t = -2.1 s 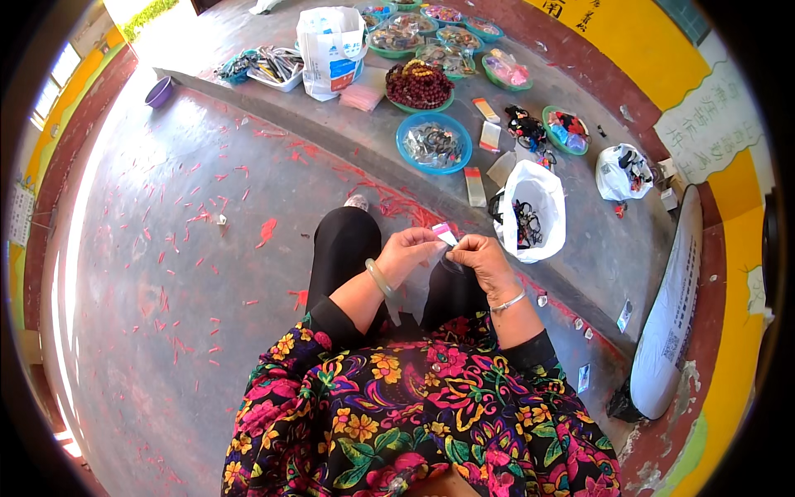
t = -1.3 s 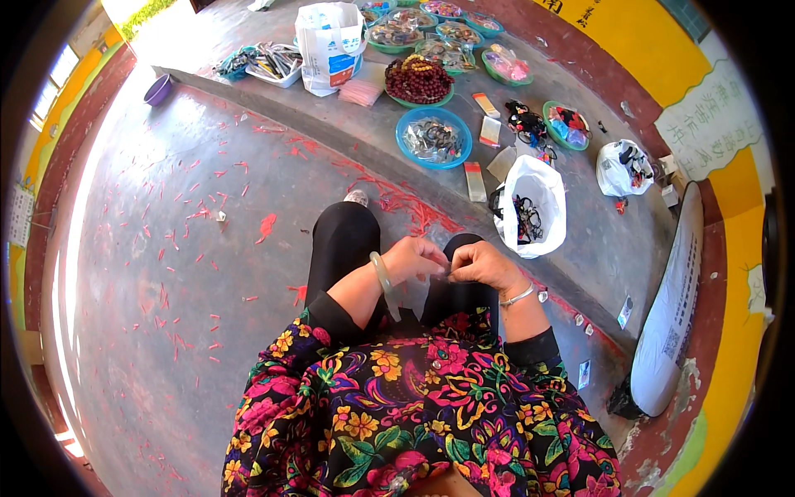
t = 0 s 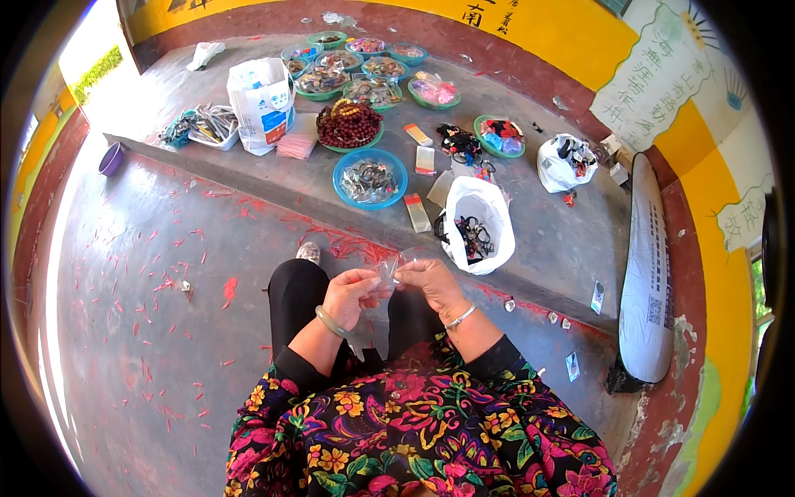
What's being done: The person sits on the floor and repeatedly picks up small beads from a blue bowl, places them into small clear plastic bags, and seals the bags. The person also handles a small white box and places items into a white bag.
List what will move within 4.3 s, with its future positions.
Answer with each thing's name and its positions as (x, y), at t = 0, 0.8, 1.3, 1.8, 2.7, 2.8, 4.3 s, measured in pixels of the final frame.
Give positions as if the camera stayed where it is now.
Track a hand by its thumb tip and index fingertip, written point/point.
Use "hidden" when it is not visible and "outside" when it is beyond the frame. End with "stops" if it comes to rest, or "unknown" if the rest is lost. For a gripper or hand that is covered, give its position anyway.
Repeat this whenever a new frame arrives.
small clear plastic bag: (389, 271) (387, 270) (383, 271) (385, 273) (386, 266) (385, 269) (393, 297)
left hand: (374, 278)/(376, 277) (375, 278)/(381, 278) (375, 276)/(382, 276) (376, 278)/(382, 277) (371, 276)/(374, 278) (371, 278)/(373, 279) (394, 309)/(397, 303)
right hand: (399, 275)/(397, 274) (400, 273)/(396, 273) (395, 271)/(395, 272) (395, 268)/(397, 273) (408, 257)/(408, 254) (408, 258)/(409, 251) (396, 294)/(394, 297)

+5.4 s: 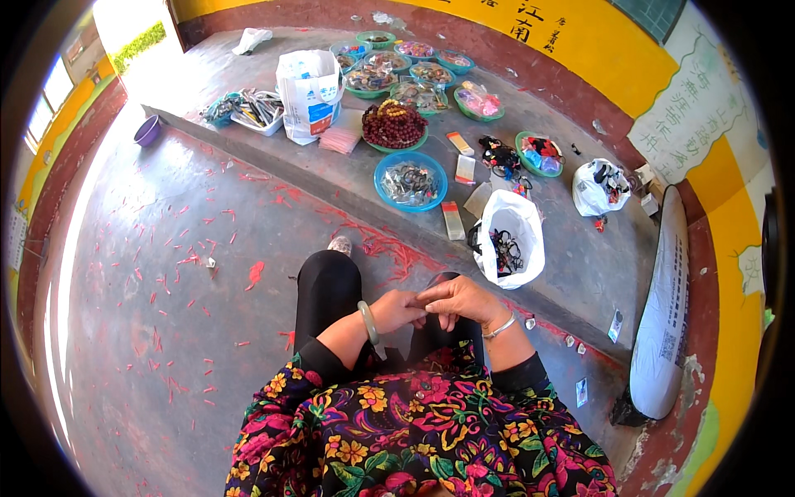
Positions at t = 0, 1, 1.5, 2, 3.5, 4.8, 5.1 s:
small clear plastic bag: (422, 299) (430, 294) (430, 299) (432, 296) (430, 287) (431, 279) (433, 278)
left hand: (425, 313)/(426, 313) (422, 306)/(426, 303) (426, 309)/(430, 299) (426, 299)/(434, 294) (417, 289)/(424, 287) (418, 289)/(422, 276) (417, 287)/(421, 278)
right hand: (430, 304)/(422, 304) (431, 300)/(424, 303) (435, 302)/(430, 307) (434, 306)/(421, 305) (431, 300)/(418, 299) (433, 293)/(419, 289) (434, 290)/(421, 287)

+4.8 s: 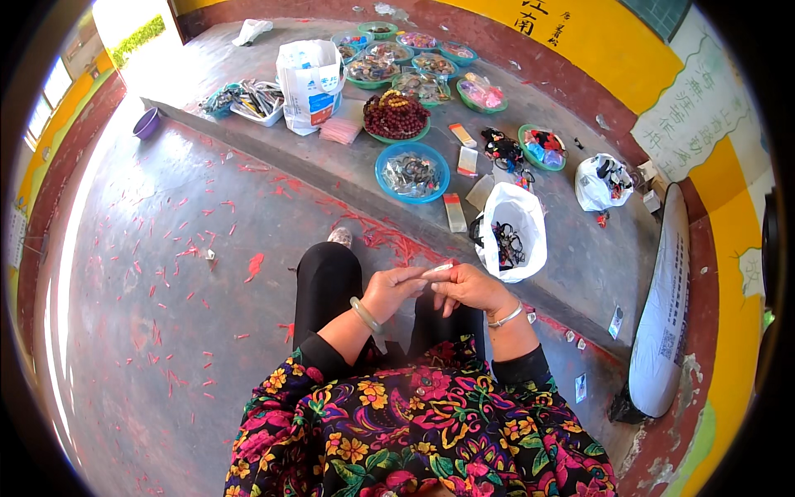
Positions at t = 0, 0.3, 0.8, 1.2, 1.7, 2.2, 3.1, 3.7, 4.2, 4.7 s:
right hand: (435, 286)/(421, 282) (436, 283)/(423, 280) (445, 272)/(441, 263) (442, 281)/(436, 272) (438, 282)/(433, 278) (438, 277)/(432, 274) (438, 283)/(434, 279) (441, 280)/(438, 279) (438, 287)/(435, 286) (438, 276)/(434, 271)

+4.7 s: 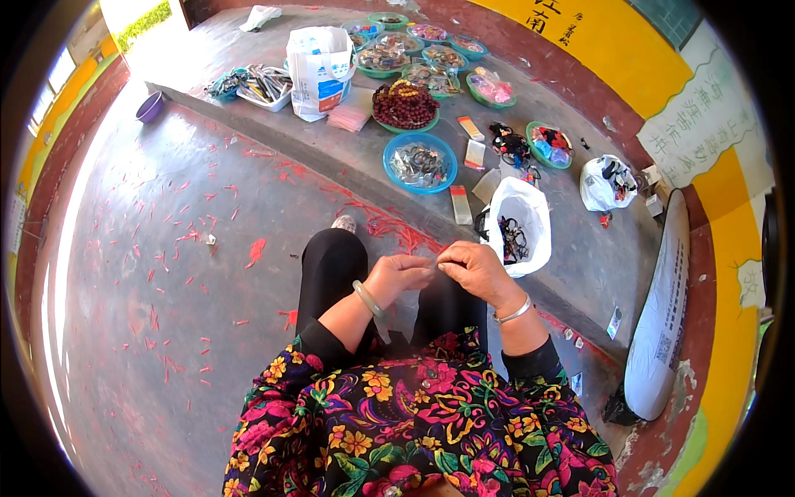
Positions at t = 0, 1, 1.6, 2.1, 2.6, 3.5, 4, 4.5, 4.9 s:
black hair tie with bead: hidden hidden hidden hidden hidden hidden (504, 225) (457, 248) (442, 261)
left hand: (425, 270)/(432, 264) (420, 264)/(430, 257) (422, 264)/(433, 256) (430, 254)/(437, 247) (418, 252)/(427, 251) (429, 252)/(438, 255) (430, 252)/(438, 255) (429, 257)/(432, 262) (428, 263)/(431, 267)
right hand: (446, 266)/(442, 261) (443, 264)/(437, 258) (450, 261)/(446, 247) (446, 263)/(439, 235) (452, 258)/(445, 237) (524, 255)/(524, 255) (516, 225)/(514, 224) (475, 244)/(468, 235) (455, 262)/(448, 252)

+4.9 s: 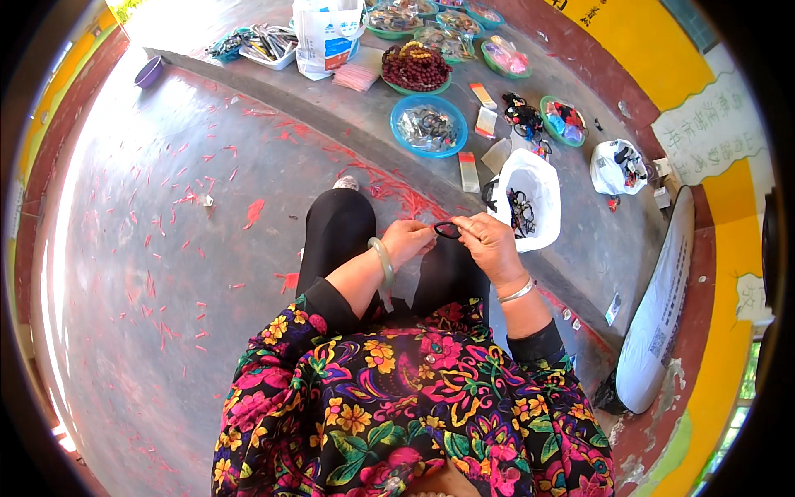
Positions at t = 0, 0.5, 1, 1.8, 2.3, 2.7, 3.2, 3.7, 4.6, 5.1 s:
black hair tie with bead: (448, 230) (446, 232) (443, 233) (444, 234) (443, 233) (442, 234) (440, 234) (436, 237) stops
right hand: (463, 232)/(456, 221) (460, 229)/(454, 223) (459, 228)/(454, 225) (456, 229)/(453, 223) (460, 226)/(457, 221) (458, 231)/(457, 226) (455, 231)/(451, 227) (446, 238)/(443, 241) (448, 238)/(444, 232) (451, 233)/(442, 222)

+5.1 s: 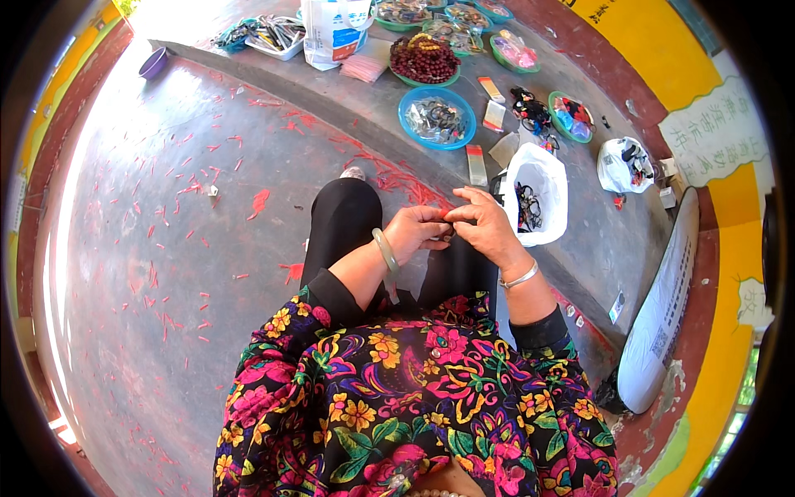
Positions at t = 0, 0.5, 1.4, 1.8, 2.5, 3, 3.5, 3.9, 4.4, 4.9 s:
left hand: (446, 225)/(453, 218) (444, 221)/(450, 215) (439, 216)/(447, 210) (437, 215)/(446, 211) (431, 208)/(439, 206) (435, 211)/(440, 211) (432, 209)/(438, 208) (435, 212)/(443, 210) (432, 211)/(441, 209) (435, 218)/(442, 216)
right hand: (460, 225)/(451, 214) (462, 222)/(450, 215) (463, 223)/(449, 221) (459, 223)/(444, 223) (448, 217)/(446, 212) (449, 215)/(446, 218) (453, 215)/(449, 213) (457, 215)/(456, 215) (458, 215)/(455, 214) (443, 221)/(443, 215)

